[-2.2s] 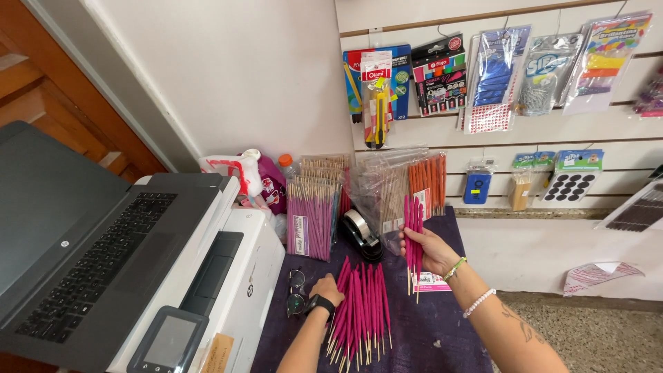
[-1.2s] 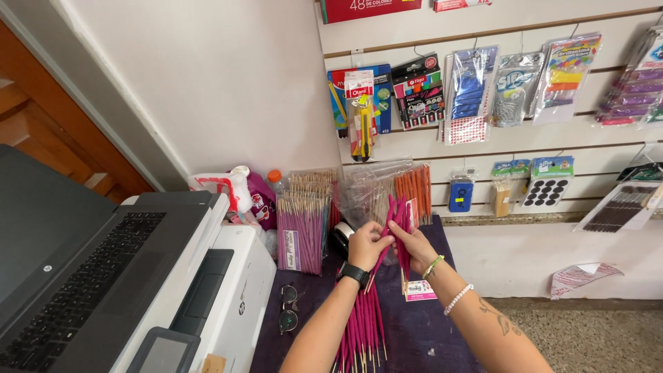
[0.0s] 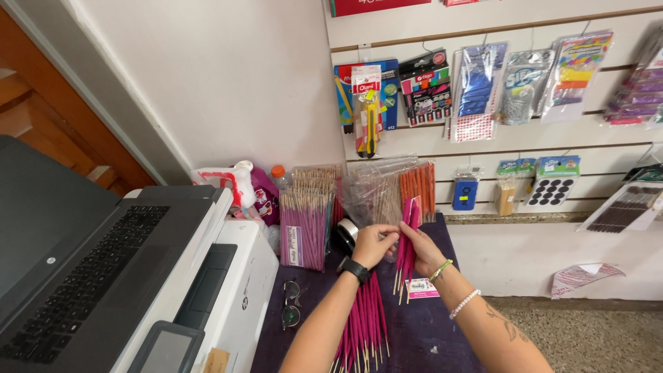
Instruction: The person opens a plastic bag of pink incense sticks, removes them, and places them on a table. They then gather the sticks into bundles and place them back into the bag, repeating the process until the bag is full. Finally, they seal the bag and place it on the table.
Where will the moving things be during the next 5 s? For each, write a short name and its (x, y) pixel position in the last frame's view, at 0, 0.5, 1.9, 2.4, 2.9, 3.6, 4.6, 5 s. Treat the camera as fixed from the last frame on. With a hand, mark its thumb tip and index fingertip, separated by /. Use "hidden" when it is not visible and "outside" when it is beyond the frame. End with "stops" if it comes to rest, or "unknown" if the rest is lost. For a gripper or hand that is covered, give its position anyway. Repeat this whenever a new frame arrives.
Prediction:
left hand: (396, 235)/(400, 231) (334, 288)/(330, 281) (360, 243)/(356, 233) (392, 239)/(389, 230) (392, 244)/(386, 240) (340, 278)/(338, 274) (395, 243)/(392, 234) (364, 270)/(359, 267)

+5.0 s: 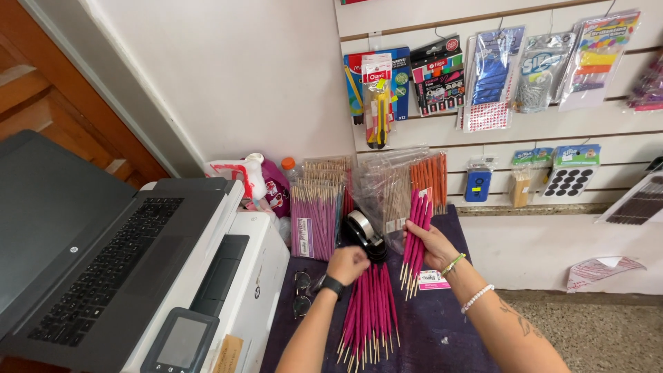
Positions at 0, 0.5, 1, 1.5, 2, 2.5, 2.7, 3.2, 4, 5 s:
bundle of pink incense sticks: (415, 242) (410, 243) (406, 246) (420, 244) (415, 274) (409, 292) (411, 296) (414, 263) (433, 232) (478, 187)
clear plastic bag: (384, 205) (384, 205) (384, 205) (384, 205) (384, 205) (384, 205) (384, 205) (384, 205) (384, 205) (412, 243)
left hand: (371, 264)/(367, 261) (345, 312)/(346, 311) (362, 247)/(361, 242) (405, 254)/(406, 244) (381, 273)/(385, 270) (407, 281)/(428, 277) (404, 282)/(417, 271) (419, 281)/(420, 266) (371, 235)/(403, 224) (406, 212)/(401, 214)
right hand: (405, 221)/(406, 225) (401, 224)/(401, 226) (397, 224)/(397, 226) (403, 233)/(412, 230) (403, 281)/(411, 281) (409, 316)/(409, 309) (410, 282)/(402, 304) (397, 251)/(406, 237) (424, 211)/(441, 205) (486, 160)/(499, 164)

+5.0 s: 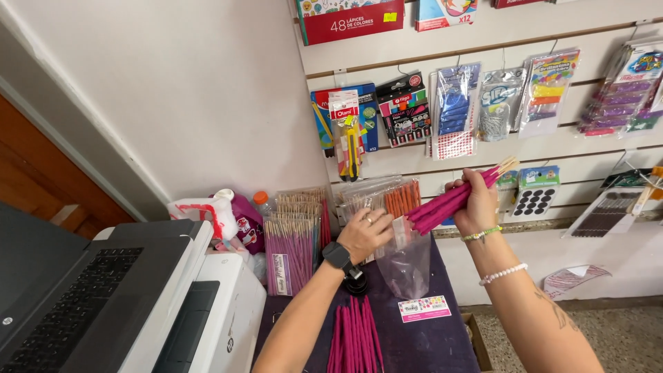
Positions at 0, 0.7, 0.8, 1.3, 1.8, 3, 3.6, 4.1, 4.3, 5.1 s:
bundle of pink incense sticks: (458, 199) (442, 202) (442, 198) (422, 212) (400, 275) (401, 248) (390, 248) (381, 235) stops
clear plastic bag: (404, 259) (412, 264) (414, 265) (408, 276) (397, 267) (398, 238) (388, 236) (378, 228) stops
left hand: (391, 227)/(387, 229) (407, 242)/(406, 240) (408, 244)/(409, 242) (409, 236)/(408, 232) (402, 218)/(399, 221) (388, 214)/(379, 212) (365, 205)/(368, 200) (351, 283)/(349, 283) (362, 335)/(343, 335) (356, 315)/(346, 320)
right hand: (462, 172)/(475, 176) (438, 174)/(449, 176) (437, 171)/(449, 173) (401, 206)/(418, 198) (411, 213)/(416, 203) (433, 203)/(433, 202) (420, 203)/(415, 195) (423, 247)/(416, 229) (410, 283)/(406, 269) (400, 285)/(396, 275)

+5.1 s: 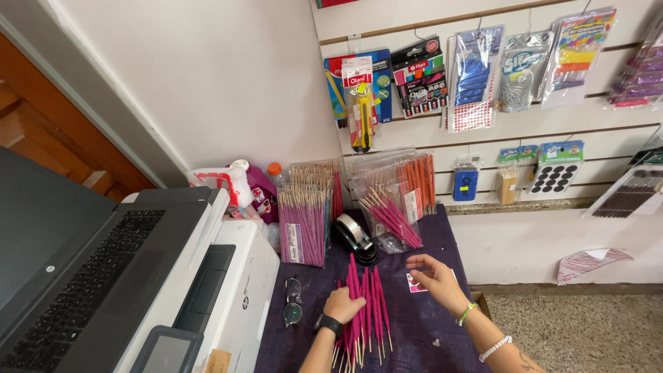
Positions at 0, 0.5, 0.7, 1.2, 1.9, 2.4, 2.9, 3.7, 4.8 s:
bundle of pink incense sticks: (354, 300) (375, 273) (372, 274) (376, 277) (379, 267) (384, 271) (386, 274) (444, 232) (437, 227)
left hand: (364, 299)/(354, 304) (385, 273)/(387, 275) (383, 273)/(385, 276) (389, 272)/(385, 274) (386, 251)/(385, 252) (394, 253)/(401, 247) (398, 256)/(407, 254) (387, 259)/(390, 253) (377, 260)/(395, 253)
right hand: (411, 273)/(406, 263) (379, 261)/(373, 259) (388, 253)/(386, 254) (426, 226)/(421, 224) (405, 226)/(404, 228) (422, 217)/(419, 219) (398, 238)/(398, 233) (419, 223)/(425, 225) (426, 213)/(428, 220)

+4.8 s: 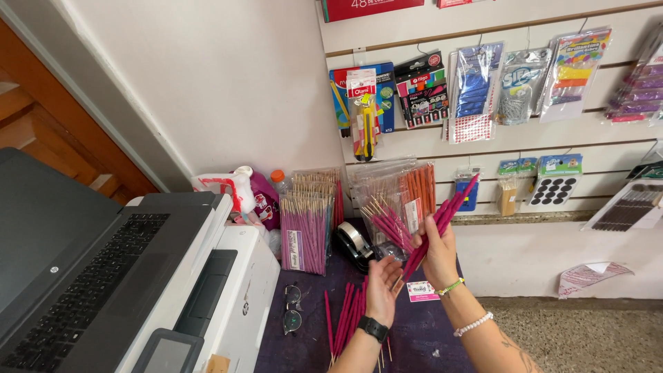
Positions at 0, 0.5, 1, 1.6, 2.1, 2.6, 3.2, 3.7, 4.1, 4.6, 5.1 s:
bundle of pink incense sticks: (436, 230) (426, 229) (444, 225) (387, 253) (429, 232) (429, 234) (395, 244) (425, 237) (401, 243) (427, 233) (425, 232)
left hand: (377, 263)/(394, 256) (364, 250)/(388, 237) (340, 301)/(331, 302) (367, 246)/(364, 248) (350, 289)/(346, 287) (347, 311)/(346, 302) (370, 253)/(363, 243) (369, 245)/(363, 236) (392, 237)/(385, 227) (364, 273)/(362, 265) (351, 321)/(346, 311)
right hand: (426, 217)/(428, 224) (414, 226)/(414, 234) (422, 229)/(432, 239) (367, 257)/(361, 252) (413, 233)/(416, 243) (413, 235)/(413, 242) (377, 249)/(376, 248) (406, 237)/(411, 239) (386, 246)/(387, 244) (412, 233)/(413, 235) (409, 235)/(406, 231)

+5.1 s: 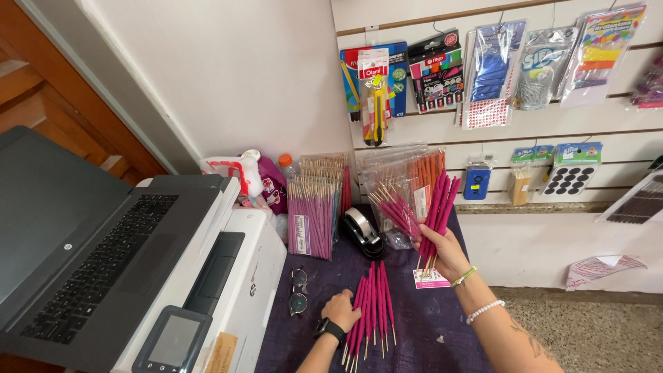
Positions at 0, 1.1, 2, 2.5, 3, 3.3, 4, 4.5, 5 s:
bundle of pink incense sticks: (435, 222) (437, 225) (431, 236) (419, 238) (428, 236) (418, 239) (424, 237) (424, 264) (417, 268)
left hand: (358, 307)/(352, 297) (353, 299)/(352, 293) (380, 245)/(376, 237) (393, 236)/(389, 230) (386, 233)/(383, 226) (393, 230)/(391, 231) (424, 240)/(408, 213) (439, 270)/(435, 254) (433, 278)/(421, 256)
right hand: (419, 224)/(416, 220) (421, 227)/(419, 223) (414, 230)/(415, 232) (404, 236)/(408, 235) (410, 237)/(414, 231) (405, 237)/(406, 231) (405, 239)/(411, 235) (410, 275)/(409, 267) (417, 283)/(409, 270)

